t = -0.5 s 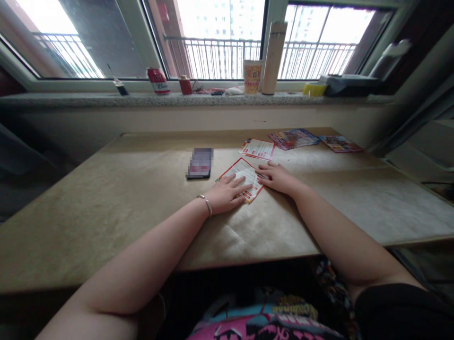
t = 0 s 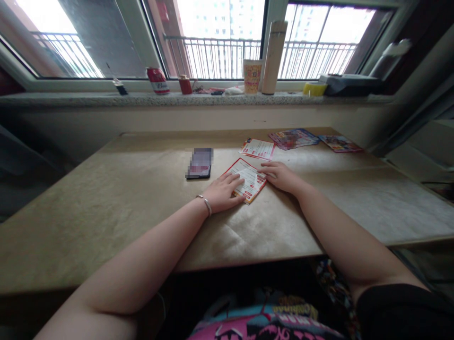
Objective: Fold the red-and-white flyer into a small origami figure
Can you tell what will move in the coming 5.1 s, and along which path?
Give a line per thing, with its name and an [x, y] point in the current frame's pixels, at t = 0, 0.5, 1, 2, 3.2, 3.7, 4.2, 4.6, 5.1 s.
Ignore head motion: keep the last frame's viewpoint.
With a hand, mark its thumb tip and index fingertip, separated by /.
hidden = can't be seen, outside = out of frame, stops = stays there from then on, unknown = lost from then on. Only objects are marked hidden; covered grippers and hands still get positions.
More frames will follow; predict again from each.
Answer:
left hand: [245, 197]/[244, 181] [245, 196]/[244, 181] [246, 198]/[245, 182] [246, 196]/[245, 182] [246, 199]/[254, 195] stops
right hand: [264, 175]/[257, 172] [263, 184]/[257, 184] [256, 181]/[254, 182] [260, 172]/[260, 174] [259, 171]/[261, 167] [262, 170]/[260, 169] [262, 170]/[264, 164] [261, 169]/[263, 171] [260, 169]/[258, 166]

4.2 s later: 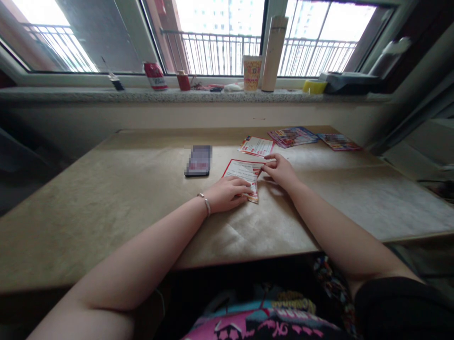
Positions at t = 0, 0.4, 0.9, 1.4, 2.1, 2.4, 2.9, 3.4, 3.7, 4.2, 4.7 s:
left hand: [247, 199]/[253, 195] [246, 199]/[253, 195] [247, 200]/[254, 192] [247, 199]/[254, 192] [246, 198]/[253, 191] [247, 200]/[248, 192] [246, 201]/[253, 188] [248, 201]/[248, 182] [245, 196]/[248, 169] [250, 203]/[247, 163] [245, 195]/[248, 165]
right hand: [261, 167]/[263, 161] [261, 167]/[262, 168] [259, 167]/[257, 163] [261, 168]/[258, 169] [255, 172]/[260, 169] [254, 174]/[260, 174] [252, 178]/[253, 173] stops

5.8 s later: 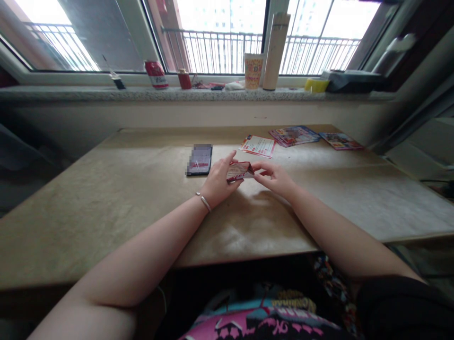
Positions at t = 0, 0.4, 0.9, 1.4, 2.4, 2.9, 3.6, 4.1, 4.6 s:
left hand: [240, 180]/[236, 151] [240, 180]/[239, 158] [243, 178]/[243, 165] [244, 176]/[244, 174] [240, 174]/[244, 172] [241, 175]/[244, 172] [238, 172]/[241, 171] stops

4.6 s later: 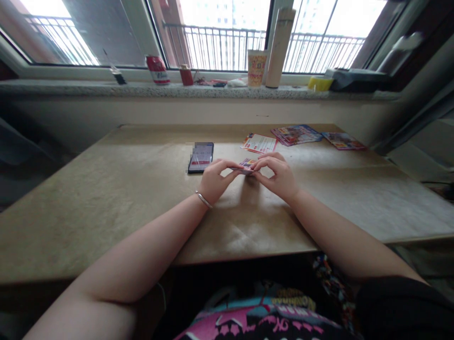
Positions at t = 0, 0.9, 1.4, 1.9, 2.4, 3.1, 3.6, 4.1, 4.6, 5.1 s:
left hand: [242, 172]/[240, 169] [245, 174]/[243, 174] [245, 175]/[242, 177] stops
right hand: [255, 173]/[256, 173] [253, 174]/[252, 173] [251, 176]/[250, 176] [251, 175]/[250, 176] [250, 177]/[249, 178] [252, 176]/[251, 178] [254, 174]/[253, 176] [255, 175]/[254, 176] [259, 171]/[258, 172] [259, 165]/[263, 150]

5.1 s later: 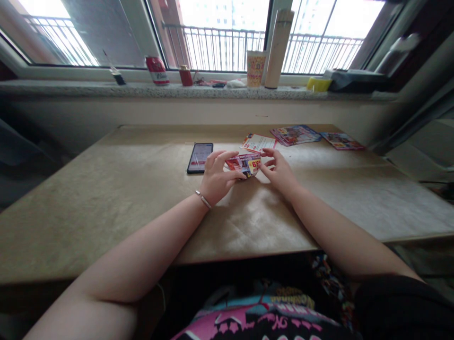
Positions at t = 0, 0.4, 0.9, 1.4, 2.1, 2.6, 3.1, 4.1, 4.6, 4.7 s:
left hand: [239, 175]/[243, 178] [237, 173]/[240, 176] [241, 184]/[245, 160] [246, 192]/[246, 185] [243, 188]/[245, 185] [247, 196]/[247, 186] [246, 193]/[249, 192] [242, 190]/[250, 190] [248, 198]/[256, 193] [247, 198]/[257, 193]
right hand: [258, 165]/[262, 151] [261, 162]/[262, 159] [264, 172]/[263, 173] [265, 174]/[262, 176] [257, 179]/[257, 178] [254, 176]/[253, 176] [255, 177]/[254, 177] [260, 169]/[260, 170] [260, 168]/[262, 158] [260, 168]/[263, 159]

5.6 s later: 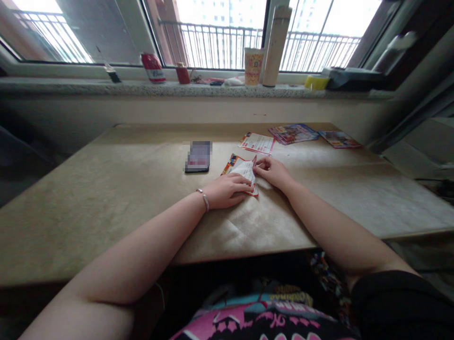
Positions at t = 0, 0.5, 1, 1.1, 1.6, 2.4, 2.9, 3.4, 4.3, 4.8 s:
red-and-white flyer: [241, 172] [241, 171] [242, 171] [242, 170] [243, 182] [245, 179] [243, 175] [242, 175] [237, 170] [238, 167]
left hand: [245, 197]/[255, 193] [244, 197]/[251, 193] [243, 196]/[253, 192] [244, 196]/[252, 188] [247, 207]/[247, 159] [248, 206]/[247, 157] [245, 194]/[245, 153] [243, 187]/[240, 148] [244, 180]/[231, 143] [243, 181]/[224, 142]
right hand: [252, 170]/[256, 167] [252, 167]/[259, 170] [254, 169]/[259, 172] [254, 169]/[259, 171] [250, 176]/[254, 177] [253, 170]/[256, 174] [250, 170]/[252, 172] [250, 168]/[248, 170] [247, 173]/[244, 167] [248, 169]/[246, 165]

